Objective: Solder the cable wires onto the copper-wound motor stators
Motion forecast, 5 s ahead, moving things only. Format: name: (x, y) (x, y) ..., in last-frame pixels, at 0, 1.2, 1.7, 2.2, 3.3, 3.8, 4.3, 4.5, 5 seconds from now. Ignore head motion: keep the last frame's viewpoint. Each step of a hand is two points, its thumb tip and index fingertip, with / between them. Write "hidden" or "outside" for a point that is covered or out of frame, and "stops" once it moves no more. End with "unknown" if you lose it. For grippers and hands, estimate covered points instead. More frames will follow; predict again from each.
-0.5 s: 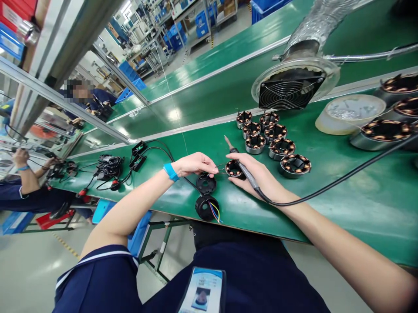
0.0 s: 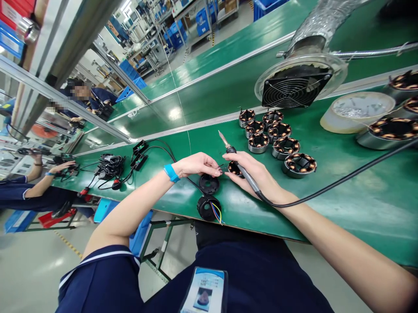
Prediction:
grey soldering iron: (240, 167) (241, 164) (251, 160) (255, 152) (248, 165) (244, 169) (241, 170) (236, 172) (239, 170)
copper-wound motor stator: (236, 170) (228, 158) (212, 123) stops
black motor cap with cable: (209, 183) (220, 171) (204, 136) (201, 141) stops
black motor cap with cable: (209, 208) (209, 208) (209, 208) (209, 208) (209, 208) (198, 191) (211, 192) (210, 194) (214, 193)
copper-wound motor stator: (259, 142) (259, 142) (259, 142) hidden (233, 163) (228, 169) (221, 168) stops
thin solder wire: (189, 139) (189, 139) (189, 139) (189, 139) (187, 133) (192, 147) (185, 134) stops
left hand: (224, 175)/(218, 176) (224, 154)/(222, 159) (206, 123)/(207, 129) (186, 167)/(184, 167) (211, 172)/(210, 177) (208, 187)/(211, 191) (223, 183)/(221, 178) (222, 181)/(219, 180) (222, 180)/(223, 178)
right hand: (230, 172)/(223, 158) (233, 165)/(224, 151) (246, 159)/(238, 145) (249, 155)/(244, 142) (231, 169)/(233, 154) (226, 174)/(227, 158) (223, 175)/(221, 161) (220, 176)/(217, 164) (220, 177)/(222, 163)

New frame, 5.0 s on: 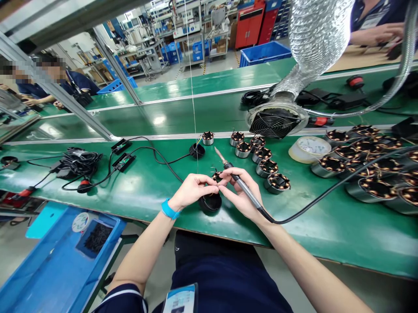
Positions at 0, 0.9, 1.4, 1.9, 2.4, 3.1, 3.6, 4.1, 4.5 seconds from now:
grey soldering iron: (239, 181) (240, 184) (237, 188) (232, 194) (235, 188) (232, 178) (254, 172) (248, 178) (252, 175)
black motor cap with cable: (210, 203) (210, 199) (210, 198) (211, 204) (208, 201) (202, 183) stops
thin solder wire: (196, 139) (202, 139) (200, 140) (199, 143) (208, 131) (198, 126) (194, 130) (194, 134) (194, 134)
left hand: (221, 189)/(219, 188) (220, 187)/(217, 190) (219, 182)/(217, 186) (214, 188)/(221, 189) (218, 189)/(219, 194) (208, 171)/(207, 177) (208, 167)/(207, 172) stops
right hand: (220, 186)/(224, 173) (220, 183)/(223, 174) (216, 188)/(221, 177) (217, 192)/(214, 187) (222, 186)/(219, 180) (219, 172)/(216, 163) (236, 163)/(229, 166) (230, 169)/(223, 172) (236, 166)/(227, 168)

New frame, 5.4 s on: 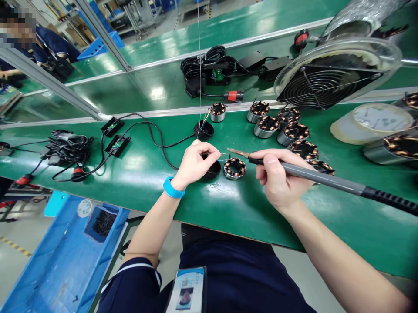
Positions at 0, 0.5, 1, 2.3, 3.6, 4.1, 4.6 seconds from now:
grey soldering iron: (294, 170) (269, 165) (247, 161) (252, 164) (287, 186) (292, 183) (302, 184)
right hand: (267, 153)/(251, 155) (248, 151)/(240, 144) (232, 157)/(224, 143) (229, 161)/(229, 147) (264, 165)/(245, 174) (267, 163)/(248, 169) (276, 160)/(254, 166)

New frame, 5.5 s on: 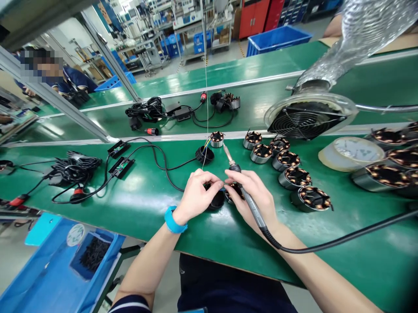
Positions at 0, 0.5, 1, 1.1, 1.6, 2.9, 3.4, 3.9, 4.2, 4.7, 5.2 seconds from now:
grey soldering iron: (244, 191) (254, 200) (251, 203) (249, 205) (254, 200) (293, 219) (291, 217) (300, 213) (300, 212) (270, 199) (246, 190)
thin solder wire: (208, 135) (216, 142) (221, 143) (220, 143) (215, 147) (218, 147) (218, 146) (218, 147) (217, 147) (217, 146) (218, 141)
left hand: (224, 182)/(222, 190) (227, 199)/(228, 191) (226, 192)/(221, 198) (227, 192)/(221, 198) (229, 191)/(221, 195) (230, 187)/(224, 194) (229, 187)/(222, 194) (229, 187)/(222, 193) (229, 186)/(222, 192) (230, 187)/(221, 193) (225, 185)/(218, 191)
right hand: (232, 185)/(225, 173) (235, 191)/(229, 180) (234, 194)/(226, 184) (234, 195)/(225, 185) (236, 193)/(230, 181) (266, 196)/(251, 202) (265, 195)/(251, 202) (277, 191)/(256, 193) (277, 190)/(257, 194) (251, 185)/(246, 177) (230, 195)/(231, 172)

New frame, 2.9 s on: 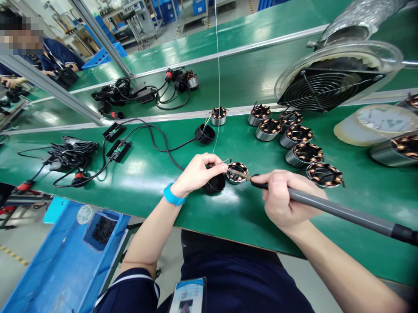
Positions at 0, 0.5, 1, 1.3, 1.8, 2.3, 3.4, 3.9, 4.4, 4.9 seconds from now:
grey soldering iron: (300, 197) (299, 194) (309, 189) (310, 189) (275, 176) (249, 169) (275, 173) (274, 174) (278, 176) (276, 181)
copper-wound motor stator: (236, 172) (236, 172) (236, 172) (236, 172) (236, 172) (237, 170) (255, 177) (255, 177) (257, 179) (253, 187)
thin solder wire: (219, 122) (219, 121) (219, 122) (217, 122) (217, 121) (218, 115) (197, 97) (194, 100) (205, 110) (200, 93)
left hand: (231, 166)/(224, 173) (230, 166)/(222, 173) (229, 166)/(223, 173) (230, 165)/(222, 172) (231, 166)/(222, 172) (225, 164)/(218, 171) (251, 167)/(235, 168) (245, 175)/(224, 170) (250, 178)/(234, 182) (246, 193)/(241, 184)
right hand: (271, 173)/(253, 180) (271, 172)/(253, 180) (284, 167)/(260, 171) (285, 166)/(260, 172) (255, 162)/(249, 153) (230, 175)/(232, 150) (249, 180)/(257, 154) (248, 181)/(257, 155) (249, 182)/(257, 156) (247, 180)/(250, 159)

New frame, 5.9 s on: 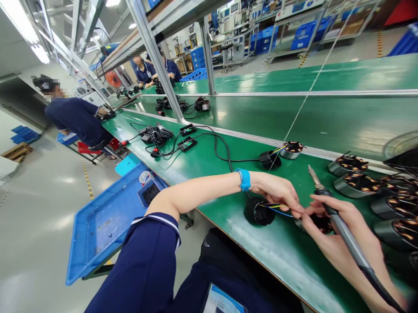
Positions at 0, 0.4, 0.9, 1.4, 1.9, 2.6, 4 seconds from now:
grey soldering iron: (338, 222) (348, 218) (366, 227) (363, 223) stops
black motor cap with cable: (259, 210) (265, 208) (268, 210) (269, 212) (267, 211) (271, 208) (263, 206)
copper-wound motor stator: (315, 223) (328, 218) stops
thin solder wire: (292, 126) (281, 137) (286, 140) (286, 136) (289, 137) (290, 138) (284, 140)
left hand: (306, 225)/(298, 217) (309, 218)/(290, 209) (336, 230)/(306, 223) (316, 217)/(299, 217) (316, 215)/(292, 218) (329, 218)/(296, 212) (319, 211)/(290, 214)
right hand: (302, 209)/(312, 194) (318, 209)/(322, 194) (341, 216)/(343, 198) (346, 217)/(345, 197) stops

